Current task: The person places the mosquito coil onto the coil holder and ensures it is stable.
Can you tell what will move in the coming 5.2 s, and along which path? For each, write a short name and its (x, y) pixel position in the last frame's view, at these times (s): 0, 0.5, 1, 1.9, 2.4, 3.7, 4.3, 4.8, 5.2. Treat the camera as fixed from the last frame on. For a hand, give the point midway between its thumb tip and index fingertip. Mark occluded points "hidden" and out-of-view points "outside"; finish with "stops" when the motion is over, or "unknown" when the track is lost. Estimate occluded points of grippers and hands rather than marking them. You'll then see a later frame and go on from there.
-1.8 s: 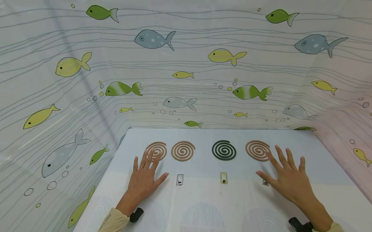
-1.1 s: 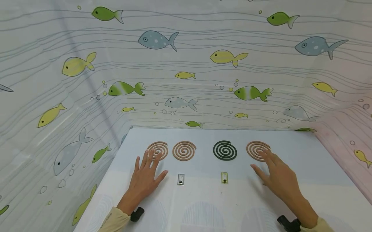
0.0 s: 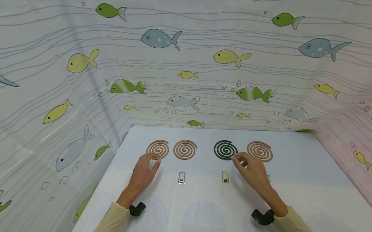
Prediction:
left hand: (155, 160) (152, 156) (149, 153) (140, 149) (141, 148) (142, 147) stops
right hand: (230, 160) (215, 161) (203, 163) (184, 164) (175, 161) (161, 156) stops

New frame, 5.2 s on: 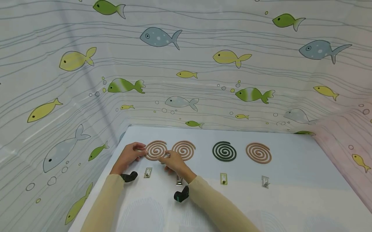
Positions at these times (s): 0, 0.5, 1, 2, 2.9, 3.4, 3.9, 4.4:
left hand: (142, 149) (142, 151) (142, 151) (141, 149) (142, 150) (142, 153) (140, 156) (140, 158)

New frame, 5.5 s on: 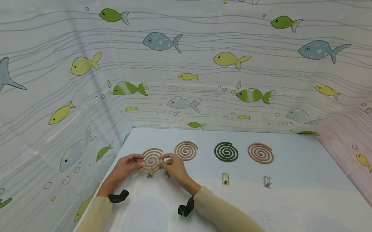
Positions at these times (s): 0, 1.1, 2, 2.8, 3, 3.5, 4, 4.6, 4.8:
brown spiral mosquito coil: (152, 160) (150, 166) (149, 170) stops
left hand: (139, 161) (139, 164) (140, 169) stops
right hand: (155, 162) (151, 170) stops

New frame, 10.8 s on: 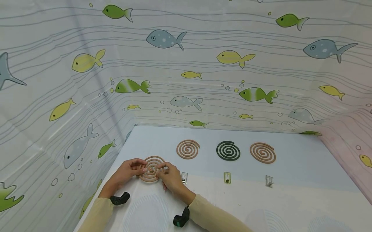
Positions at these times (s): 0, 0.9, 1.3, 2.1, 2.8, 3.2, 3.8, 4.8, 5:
left hand: (143, 168) (141, 168) (141, 168) (144, 169) (145, 169) (144, 169) (139, 168) (142, 156) (147, 154)
right hand: (152, 172) (154, 169) (150, 172) (148, 171) (147, 170) (148, 171) (155, 166) (170, 154) (174, 152)

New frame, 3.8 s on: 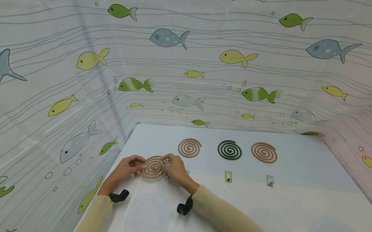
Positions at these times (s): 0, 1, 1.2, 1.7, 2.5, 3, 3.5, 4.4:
left hand: (141, 165) (144, 153) (149, 152) (158, 149) (170, 144) (175, 145) (177, 147) (178, 148)
right hand: (156, 163) (172, 152) (176, 150) (184, 147) (193, 145) stops

